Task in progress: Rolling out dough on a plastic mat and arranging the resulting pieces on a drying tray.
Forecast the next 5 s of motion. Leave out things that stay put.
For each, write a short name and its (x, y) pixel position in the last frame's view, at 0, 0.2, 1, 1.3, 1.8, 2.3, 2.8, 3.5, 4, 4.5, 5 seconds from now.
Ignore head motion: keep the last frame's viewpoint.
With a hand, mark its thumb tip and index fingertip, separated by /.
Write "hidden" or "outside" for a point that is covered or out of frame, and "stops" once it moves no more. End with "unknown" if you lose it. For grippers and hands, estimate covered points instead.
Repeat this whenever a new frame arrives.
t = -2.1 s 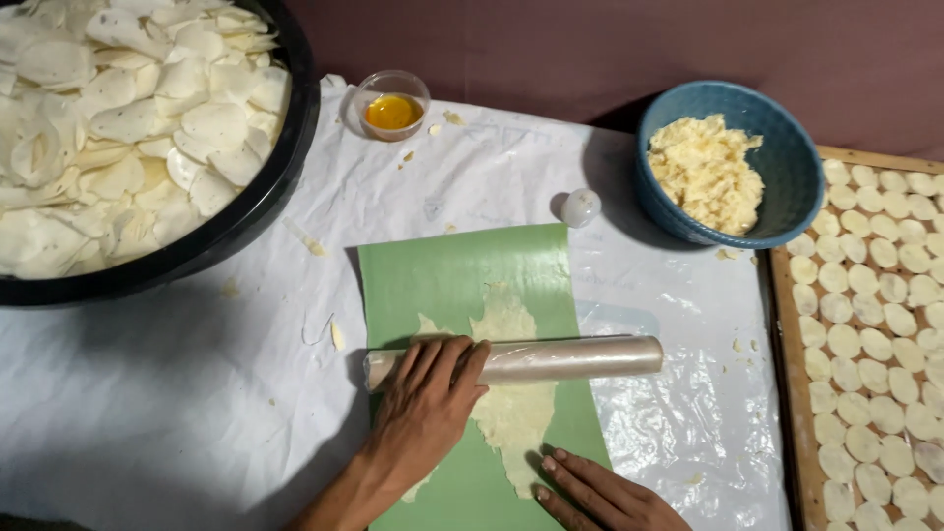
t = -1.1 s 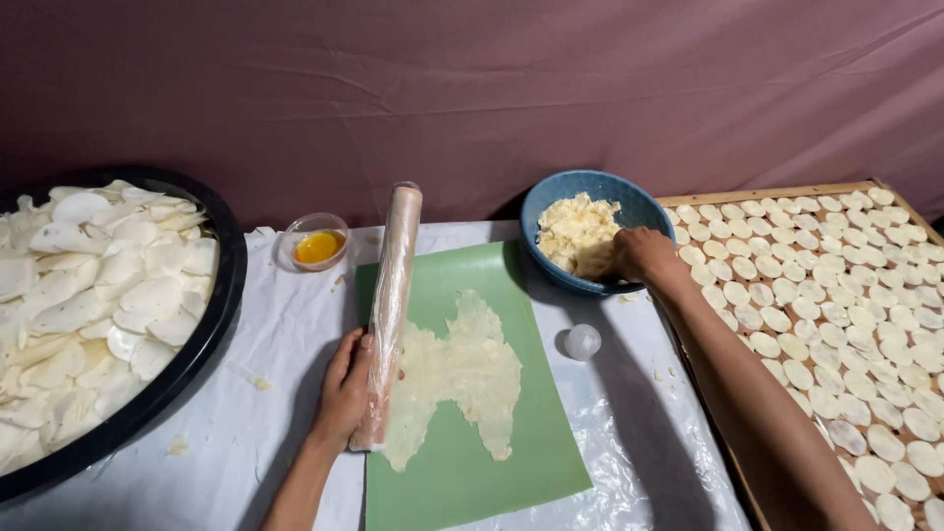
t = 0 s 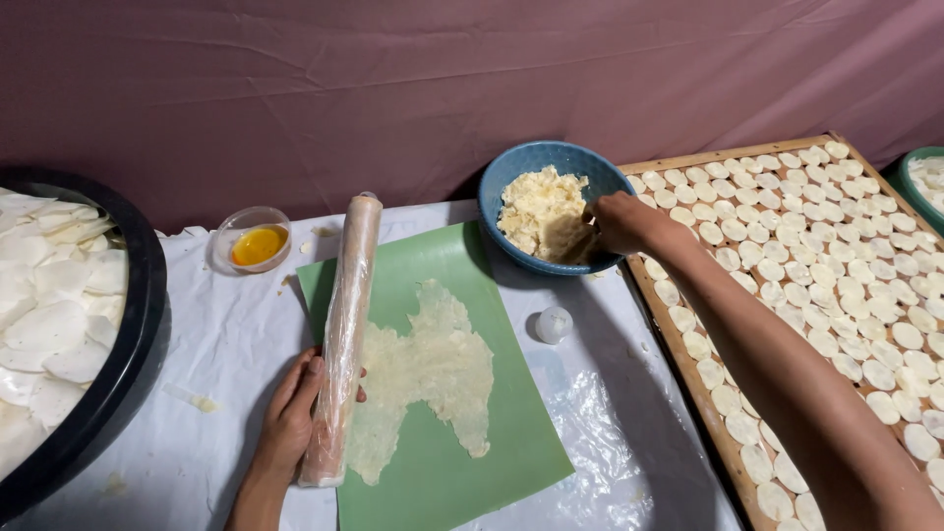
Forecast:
plastic-wrapped rolling pin: (344, 339) (343, 336) (330, 342) (337, 338) (353, 324) (388, 405) (388, 405) (386, 404) (394, 416) (394, 390) (403, 440)
left hand: (318, 364)/(342, 354) (317, 362)/(342, 351) (310, 363)/(329, 367) (314, 368)/(332, 361) (345, 387)/(336, 346) (352, 441)/(358, 404) (360, 392)/(329, 357) (360, 389)/(339, 344) (369, 416)/(336, 375) (353, 370)/(327, 340) (373, 454)/(347, 412)
right hand: (605, 228)/(589, 227) (584, 239)/(593, 238) (471, 375)/(463, 375) (418, 429)/(411, 410) (422, 426)/(401, 403) (398, 322)/(399, 291) (402, 327)/(412, 277) (402, 335)/(417, 277) (424, 382)/(429, 307) (416, 329)/(423, 273) (446, 439)/(445, 359)

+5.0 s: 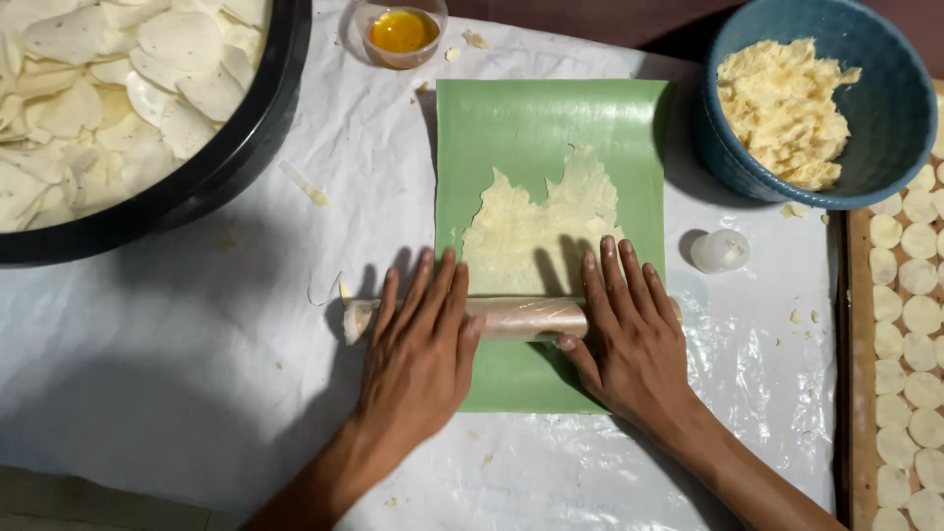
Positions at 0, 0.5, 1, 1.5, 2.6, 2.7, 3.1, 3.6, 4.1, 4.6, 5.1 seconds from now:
plastic-wrapped rolling pin: (510, 317) (519, 312) (519, 308) (512, 351) (460, 223) (455, 194) (460, 164) (462, 174) (462, 178) (467, 185) (563, 231)
left hand: (480, 319)/(463, 266) (491, 270)/(470, 214) (490, 266)/(470, 209) (514, 384)/(469, 306) (431, 260)/(446, 258) (432, 221)/(445, 217) (457, 191)/(434, 175) (458, 200)/(437, 182) (440, 213)/(454, 199) (442, 216)/(457, 206) (495, 274)/(505, 213)
right hand: (553, 334)/(583, 253) (582, 249)/(607, 187) (578, 256)/(609, 184) (577, 370)/(614, 282) (727, 307)/(740, 267) (808, 201)/(847, 161) (796, 150)/(824, 146) (667, 246)/(667, 199) (564, 322)/(549, 290) (567, 407)/(578, 333) (573, 427)/(591, 411)

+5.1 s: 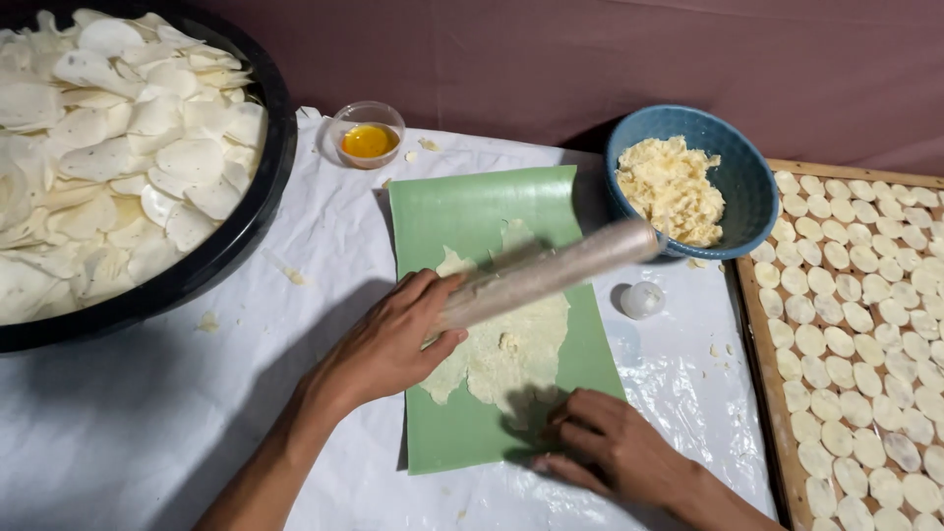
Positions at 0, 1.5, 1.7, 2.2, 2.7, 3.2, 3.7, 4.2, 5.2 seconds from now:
plastic-wrapped rolling pin: (509, 291) (493, 374) (500, 382) (475, 321) (452, 279) (440, 278) (436, 277) (437, 275) (507, 351)
green plastic mat: (501, 320) (501, 320) (501, 320) (520, 328) (525, 302) stops
small lump of dough: hidden hidden hidden hidden hidden hidden (706, 177) (500, 372) (524, 383)
left hand: (455, 333)/(459, 280) (488, 443)/(452, 366) (457, 425)/(449, 374) (418, 386)/(400, 337) (415, 353)/(395, 331) (429, 315)/(423, 331) (419, 320)/(420, 331) (422, 321)/(422, 325) (450, 392)/(450, 355)
right hand: (537, 468)/(552, 451) (539, 430)/(559, 337) (565, 484)/(550, 441) (652, 421)/(634, 392) (666, 380)/(659, 319) (690, 222)/(701, 232) (726, 176)/(733, 158) (533, 377)/(523, 370) (568, 325)/(564, 297)

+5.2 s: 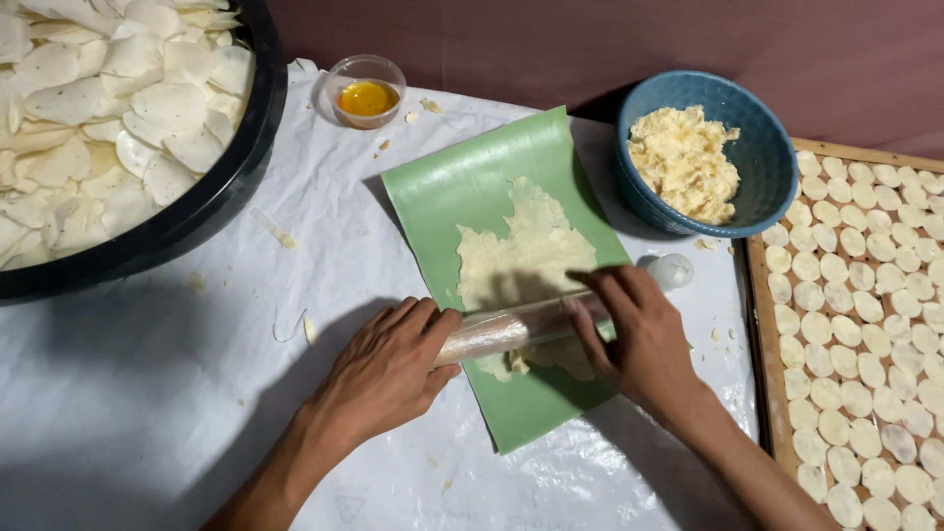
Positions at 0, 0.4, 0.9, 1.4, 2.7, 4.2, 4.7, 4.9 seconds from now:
plastic-wrapped rolling pin: (509, 327) (498, 335) (506, 331) (505, 369) (502, 364) (511, 384) (510, 400) (511, 375)
left hand: (447, 367)/(448, 329) (466, 328)/(432, 283) (476, 321)/(443, 266) (481, 374)/(441, 313) (493, 336)/(462, 291) (479, 366)/(459, 314) (500, 416)/(476, 353) (489, 366)/(461, 337)
right hand: (574, 302)/(571, 273) (550, 283)/(575, 220) (558, 296)/(571, 233) (568, 384)/(588, 310) (561, 429)/(570, 403) (583, 341)/(582, 315) (565, 383)/(589, 308) (663, 336)/(688, 307)

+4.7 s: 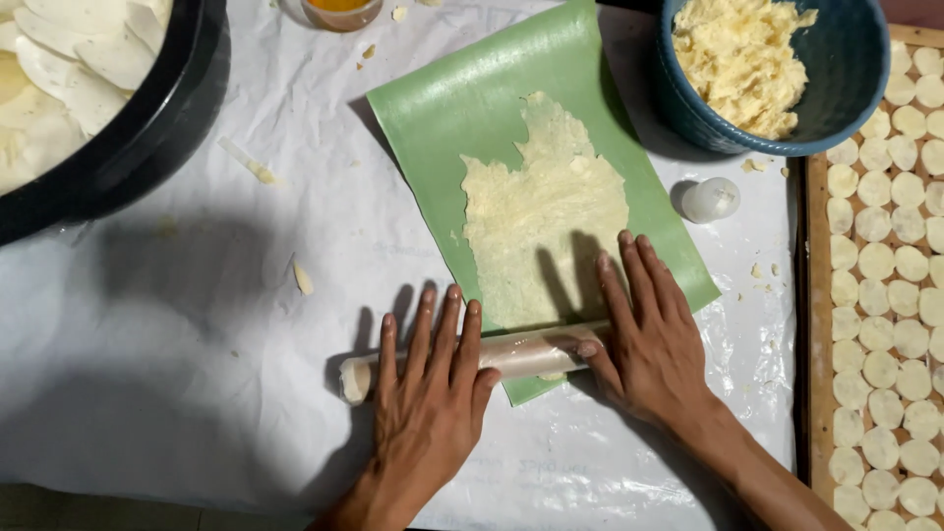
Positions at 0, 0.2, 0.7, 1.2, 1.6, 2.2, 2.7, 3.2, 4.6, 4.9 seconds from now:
plastic-wrapped rolling pin: (510, 355) (513, 326) (524, 316) (529, 328) (578, 352) (553, 337) (546, 289) (544, 254) (547, 244) (543, 212)
green plastic mat: (541, 199) (541, 199) (557, 221) (503, 213) (471, 210) stops
left hand: (499, 372)/(472, 304) (487, 317)/(457, 284) (485, 368)/(444, 337) (459, 383)/(424, 334) (550, 383)/(524, 333) (560, 373)/(554, 295) (580, 266)/(541, 194) (569, 198)/(523, 133) (615, 276)/(558, 183) (605, 182)/(561, 112)
right hand: (573, 338)/(605, 252) (692, 286)/(726, 251) (717, 311)/(704, 305) (696, 235)/(687, 218) (750, 219)/(708, 224) (635, 362)/(673, 292) (654, 254)/(674, 193) (646, 205)/(653, 140) (616, 254)/(637, 179) (622, 174)/(638, 112)

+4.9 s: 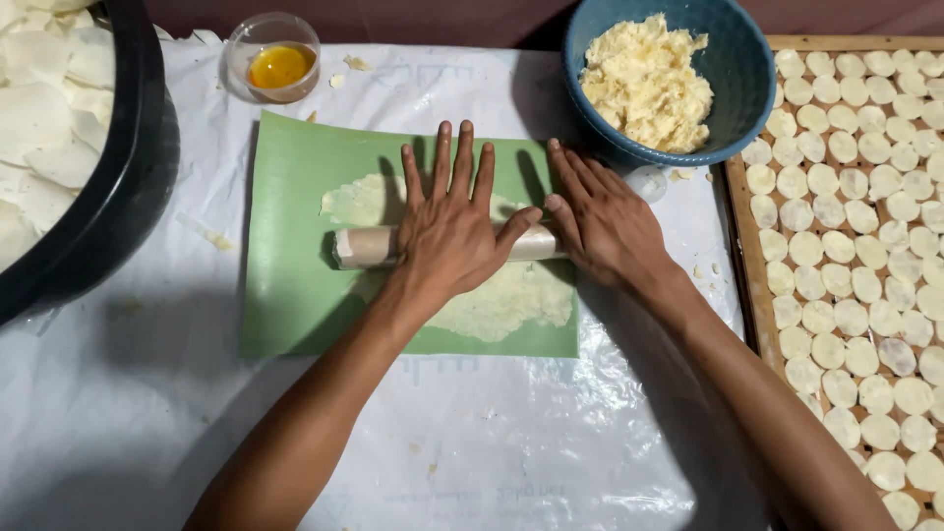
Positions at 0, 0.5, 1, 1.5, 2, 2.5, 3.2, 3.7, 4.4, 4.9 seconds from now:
plastic-wrapped rolling pin: (484, 243) (485, 295) (484, 307) (491, 370) (393, 299) (383, 324) (387, 330) (397, 325) (455, 277) (458, 266)
left hand: (533, 210)/(488, 148) (519, 287)/(480, 217) (501, 292)/(456, 224) (467, 397)/(460, 339) (388, 349)/(384, 313) (384, 356)/(377, 334) (389, 354)/(366, 327) (399, 357)/(384, 327) (429, 316)/(429, 254) (474, 252)/(449, 211)
right hand: (550, 200)/(558, 140) (561, 311)/(563, 242) (538, 289)/(557, 206) (672, 395)/(656, 334) (724, 220)/(741, 203) (694, 115)/(703, 129) (673, 140)/(677, 126) (528, 336)/(527, 271) (587, 318)/(598, 298) (530, 194)/(530, 172)

